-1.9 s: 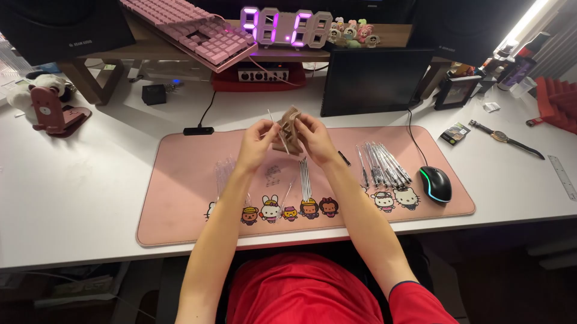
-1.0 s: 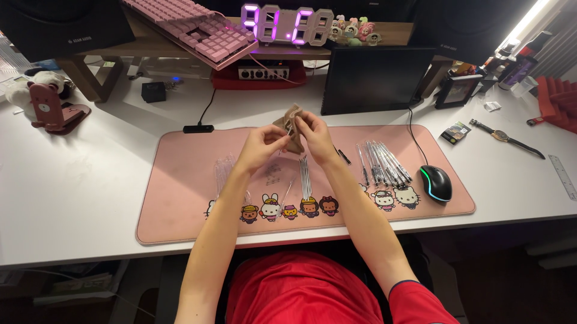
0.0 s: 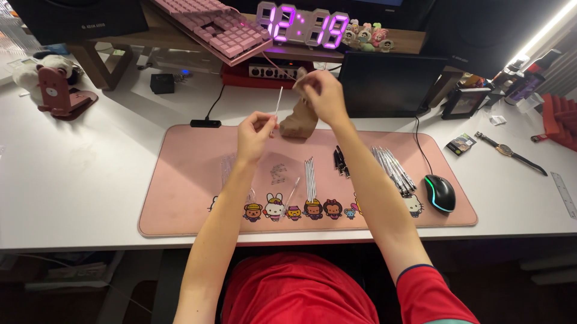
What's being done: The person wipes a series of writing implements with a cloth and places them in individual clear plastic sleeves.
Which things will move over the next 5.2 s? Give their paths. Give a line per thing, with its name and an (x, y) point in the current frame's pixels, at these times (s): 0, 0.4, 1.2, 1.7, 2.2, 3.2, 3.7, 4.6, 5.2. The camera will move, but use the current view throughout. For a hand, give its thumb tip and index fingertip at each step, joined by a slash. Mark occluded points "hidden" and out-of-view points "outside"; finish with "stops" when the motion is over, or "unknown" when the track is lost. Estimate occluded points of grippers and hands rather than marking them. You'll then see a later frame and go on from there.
brown cloth: (300, 119) (288, 130) (301, 125) stops
thin white pen refill: (277, 108) (282, 111) (319, 129) (328, 129) (330, 125) (318, 129) (315, 128) (290, 143) hidden
clear pen barrel: (293, 191) (293, 191) (293, 191) (293, 191) (287, 163) (284, 164) (281, 165) (277, 161) (280, 176)
left hand: (276, 118)/(276, 118) (281, 122)/(280, 122) (310, 153)/(296, 150) (306, 185)/(293, 179) (304, 148)/(300, 150) (305, 145)/(302, 143) (304, 143)/(300, 141) (297, 131)/(291, 131) (297, 155)/(297, 144)
right hand: (304, 86)/(303, 79) (292, 120)/(289, 116) (332, 112)/(332, 108) (342, 111)/(342, 110) (343, 109)/(348, 104) (336, 111)/(341, 106) (327, 114)/(333, 109) (297, 127)/(297, 124) (343, 145)/(345, 145)

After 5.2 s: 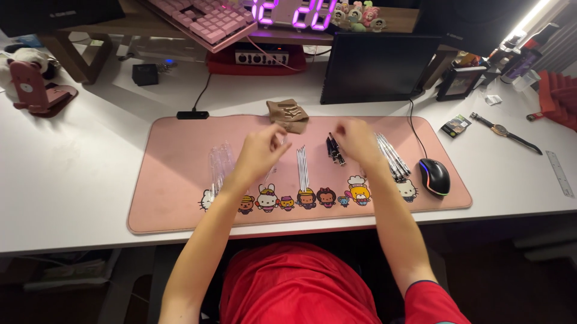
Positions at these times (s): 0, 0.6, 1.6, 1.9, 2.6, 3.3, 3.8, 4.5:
clear pen barrel: (271, 168) hidden (277, 189) stops
black pen clicker piece: hidden hidden (273, 97) (263, 104) (278, 113) hidden hidden hidden
left hand: (288, 146)/(288, 134) (289, 177)/(289, 168) (277, 111)/(274, 107) (264, 115)/(264, 112) (285, 120)/(282, 114) (282, 115)/(278, 109) (281, 116)/(278, 109) (280, 118)/(281, 116)
right hand: (336, 133)/(338, 133) (347, 143)/(349, 145) (273, 100)/(273, 100) (277, 115)/(282, 108) (282, 109)/(280, 107) (286, 108)/(282, 107) (283, 110)/(281, 108) (284, 111)/(283, 113)

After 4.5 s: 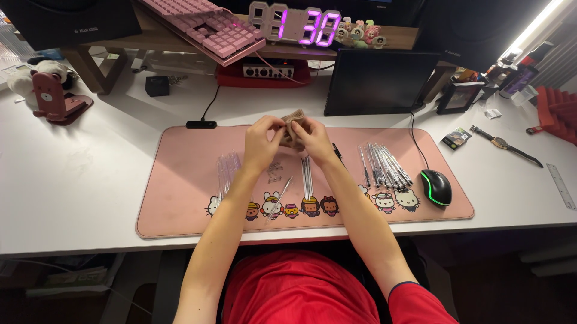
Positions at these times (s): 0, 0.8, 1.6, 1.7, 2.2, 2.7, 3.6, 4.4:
left hand: (285, 128)/(286, 125) (291, 129)/(286, 124) (284, 126)/(282, 122) (283, 123)/(282, 120) (284, 120)/(282, 119) (285, 123)/(285, 120) (286, 126)/(288, 140) (289, 127)/(289, 132)

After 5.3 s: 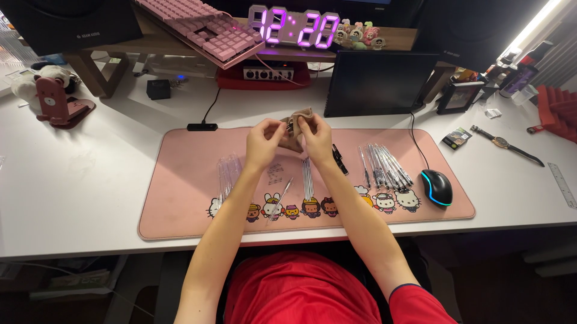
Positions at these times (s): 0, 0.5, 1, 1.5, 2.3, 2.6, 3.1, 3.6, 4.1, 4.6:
brown cloth: (296, 131) (296, 130) (294, 130) (285, 127) stops
clear pen barrel: (281, 198) (281, 198) (281, 198) (281, 198) (281, 198) (281, 198) (281, 198) (281, 198) (279, 195) (286, 183)
black pen clicker piece: (289, 127) (291, 128) (288, 128) (274, 117) (295, 123) (300, 128) (313, 124) (314, 124) (316, 123) (311, 126)
left hand: (286, 125)/(287, 124) (289, 131)/(289, 127) (286, 128)/(287, 126) (269, 116)/(271, 117) (289, 128)/(287, 124) (299, 134)/(298, 131) (299, 179)/(294, 166) (296, 188)/(294, 171) (291, 185)/(294, 172) (298, 167)/(299, 150)
right hand: (298, 113)/(298, 120) (300, 115)/(298, 119) (296, 116)/(295, 120) (285, 112)/(289, 113) (308, 114)/(301, 112) (304, 123)/(303, 117) (321, 114)/(318, 111) (323, 114)/(319, 110) (324, 113)/(321, 109) (318, 115)/(316, 110)

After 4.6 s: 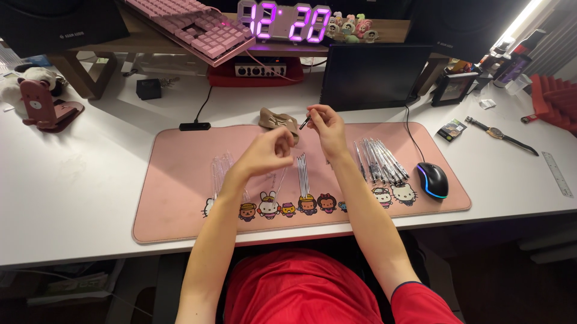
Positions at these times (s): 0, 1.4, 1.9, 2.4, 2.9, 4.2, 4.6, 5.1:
clear pen barrel: (280, 181) (281, 163) stops
left hand: (293, 165)/(293, 148) (296, 142)/(298, 138) stops
right hand: (312, 111)/(309, 106) (305, 114)/(304, 112) (304, 114)/(305, 116) (303, 116)/(305, 119) (308, 112)/(309, 113) (307, 112)/(307, 110) (304, 114)/(305, 112) (297, 118)/(298, 115)

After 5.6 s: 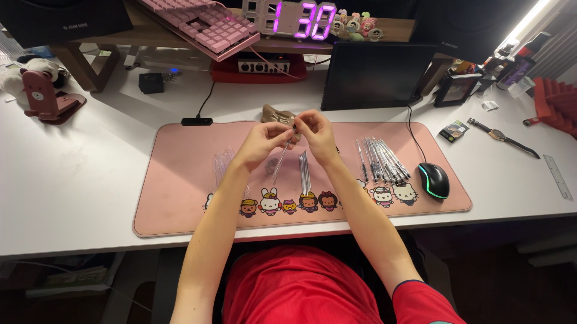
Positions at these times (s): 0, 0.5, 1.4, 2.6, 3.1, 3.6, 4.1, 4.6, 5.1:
clear pen barrel: (282, 158) (282, 158) (282, 151) (281, 146) (285, 147) (284, 147) (289, 140) (300, 120) (281, 114)
black pen clicker piece: (296, 128) (293, 127) (287, 121) (278, 119) (281, 117) (283, 118) (292, 113) (315, 104) (307, 114)
left hand: (296, 132)/(297, 129) (296, 132)/(296, 128) (288, 124)/(288, 112) (280, 116)/(276, 105) (287, 120)/(281, 109) (289, 121)/(284, 110) (290, 119)/(288, 109) (299, 139)/(294, 122) (268, 110)/(271, 110)
right hand: (296, 119)/(297, 117) (293, 122)/(294, 121) (303, 114)/(297, 111) (278, 136)/(276, 144) (281, 134)/(278, 143) (282, 132)/(278, 141) (289, 125)/(284, 129) (304, 114)/(299, 115) (314, 111)/(307, 109)

